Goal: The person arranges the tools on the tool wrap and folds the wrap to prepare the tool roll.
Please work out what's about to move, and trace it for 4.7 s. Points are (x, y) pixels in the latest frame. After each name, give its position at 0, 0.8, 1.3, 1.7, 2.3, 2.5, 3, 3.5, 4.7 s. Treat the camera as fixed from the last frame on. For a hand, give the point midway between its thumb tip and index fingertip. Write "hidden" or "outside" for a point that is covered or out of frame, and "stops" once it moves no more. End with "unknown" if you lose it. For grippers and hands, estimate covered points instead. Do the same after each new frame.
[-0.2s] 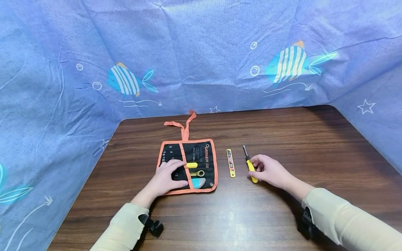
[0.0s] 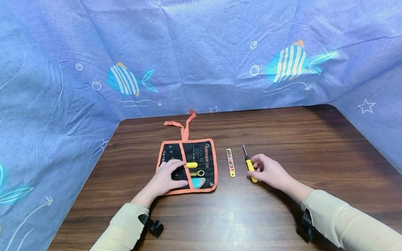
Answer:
yellow-handled screwdriver: (250, 165) (248, 159) (237, 153) (226, 151) (211, 153) (208, 153) (200, 155) (195, 157) (194, 157)
right hand: (251, 169) (255, 165) (246, 160) (235, 158) (223, 157) (219, 156) (209, 157) (203, 158) (207, 160)

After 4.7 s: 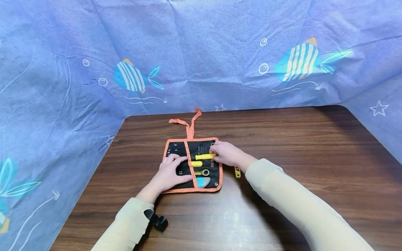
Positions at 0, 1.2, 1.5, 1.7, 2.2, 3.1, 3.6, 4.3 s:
right hand: (212, 159) (212, 159) (211, 158) (210, 158) (205, 158) (202, 158) stops

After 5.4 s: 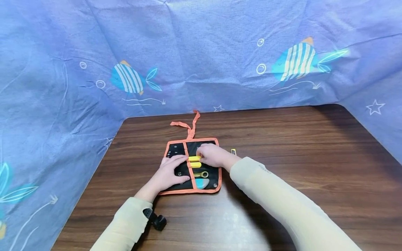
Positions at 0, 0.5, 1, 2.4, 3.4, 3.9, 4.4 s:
flat yellow blade case: (234, 152) (234, 152) (234, 152) (237, 162) (216, 150) (207, 150) (205, 151)
right hand: (198, 161) (197, 160) (207, 153) (237, 165) (221, 154) (211, 151) (209, 152)

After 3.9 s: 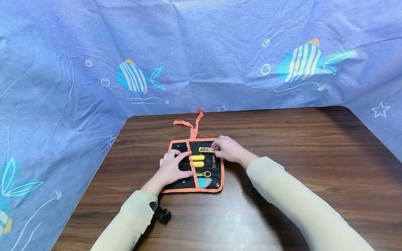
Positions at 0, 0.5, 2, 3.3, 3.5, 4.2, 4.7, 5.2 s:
flat yellow blade case: (210, 150) (208, 150) (203, 151) (197, 151) stops
right hand: (214, 151) (212, 152) (214, 152) (202, 153) (199, 153) (197, 152) (203, 155) (206, 163)

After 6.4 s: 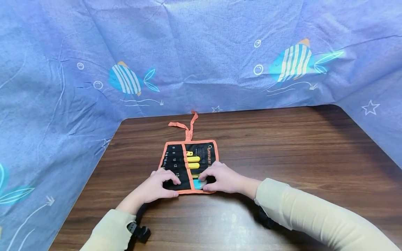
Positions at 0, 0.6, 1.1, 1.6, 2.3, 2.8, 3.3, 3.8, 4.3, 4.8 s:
black tool wrap with orange trim: (189, 167) (189, 167) (189, 163) (189, 160) stops
left hand: (179, 190) (180, 191) (177, 181) (177, 172) (180, 175) (180, 174) stops
right hand: (201, 186) (200, 187) (199, 183) (196, 181) (198, 174) stops

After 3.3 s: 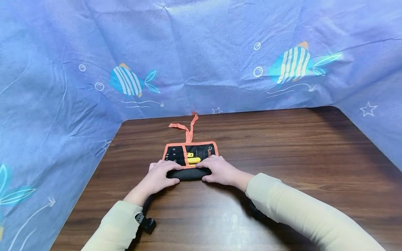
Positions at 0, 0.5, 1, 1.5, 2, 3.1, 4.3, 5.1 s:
left hand: (181, 175) (182, 175) (183, 176) (183, 174) (182, 169) (183, 160) (184, 163) (182, 160)
right hand: (199, 174) (199, 173) (198, 175) (198, 172) (199, 166) (198, 162) (201, 163) (200, 158)

